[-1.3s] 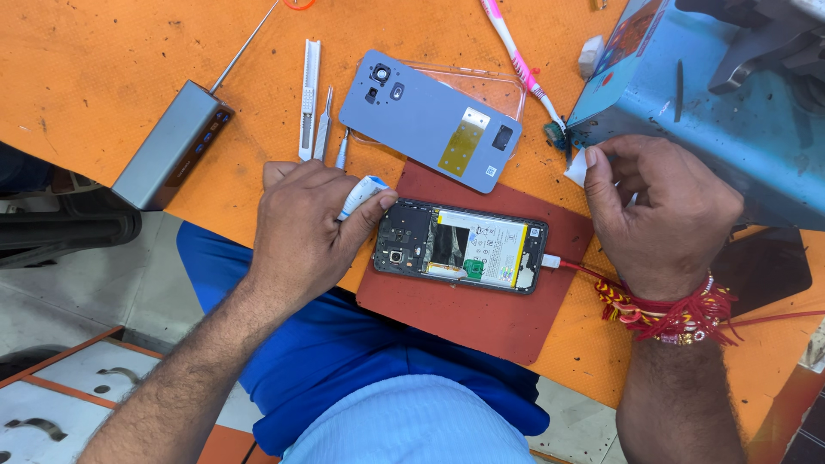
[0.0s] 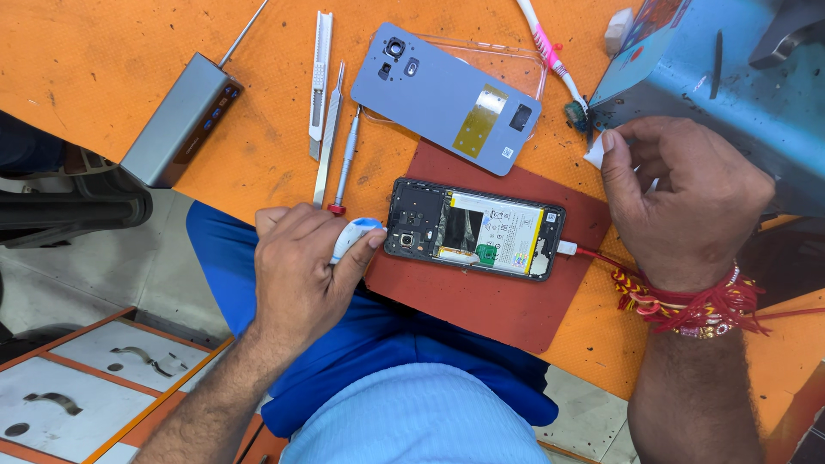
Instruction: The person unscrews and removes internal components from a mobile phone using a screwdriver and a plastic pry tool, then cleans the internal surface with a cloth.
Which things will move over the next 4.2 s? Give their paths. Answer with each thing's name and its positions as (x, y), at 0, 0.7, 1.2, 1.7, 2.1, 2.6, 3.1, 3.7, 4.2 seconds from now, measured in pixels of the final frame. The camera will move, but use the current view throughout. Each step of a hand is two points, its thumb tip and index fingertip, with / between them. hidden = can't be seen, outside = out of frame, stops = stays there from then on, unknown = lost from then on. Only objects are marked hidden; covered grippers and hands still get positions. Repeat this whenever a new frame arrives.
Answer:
blue and white glue tube: (356, 237) (360, 263) (387, 268) (419, 274) (438, 278) (470, 284) (498, 291) (521, 294) (526, 282)
left hand: (383, 238)/(364, 236) (387, 261)/(363, 268) (414, 273)/(386, 274) (446, 280)/(417, 280) (465, 287)/(438, 283) (494, 300)/(465, 286) (519, 308)/(487, 293) (539, 316)/(513, 294) (546, 303)/(517, 282)
right hand: (621, 132)/(630, 144) (623, 133)/(629, 146) (626, 133)/(631, 144) (617, 138)/(626, 148) (620, 139)/(629, 149) (621, 140)/(636, 149) (627, 140)/(643, 143) (629, 138)/(652, 143) (633, 140)/(653, 143)

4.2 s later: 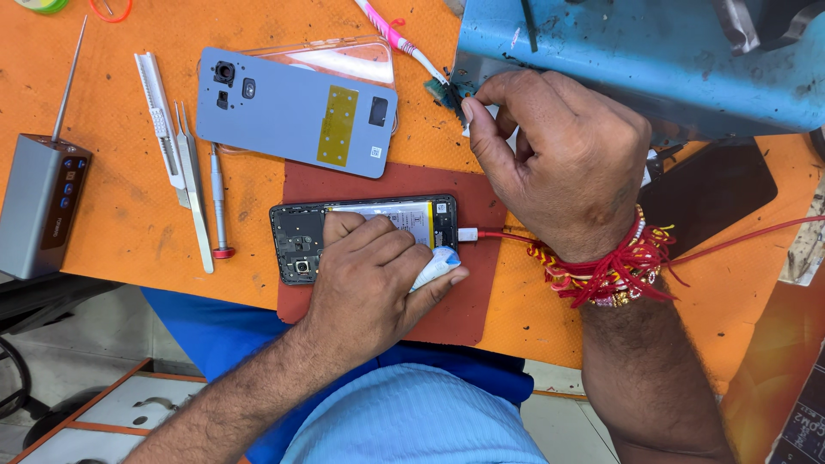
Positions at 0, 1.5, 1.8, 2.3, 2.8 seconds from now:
blue and white glue tube: (436, 267) (407, 206) (359, 221) (343, 265) (124, 191)
left hand: (459, 283)/(427, 270) (443, 218)/(405, 220) (317, 236)/(391, 231) (332, 303)/(302, 232) (157, 206)/(102, 204)
right hand: (470, 98)/(487, 96) (471, 102)/(490, 102) (428, 303)/(413, 193) (398, 248)/(398, 230) (315, 164)/(257, 54)

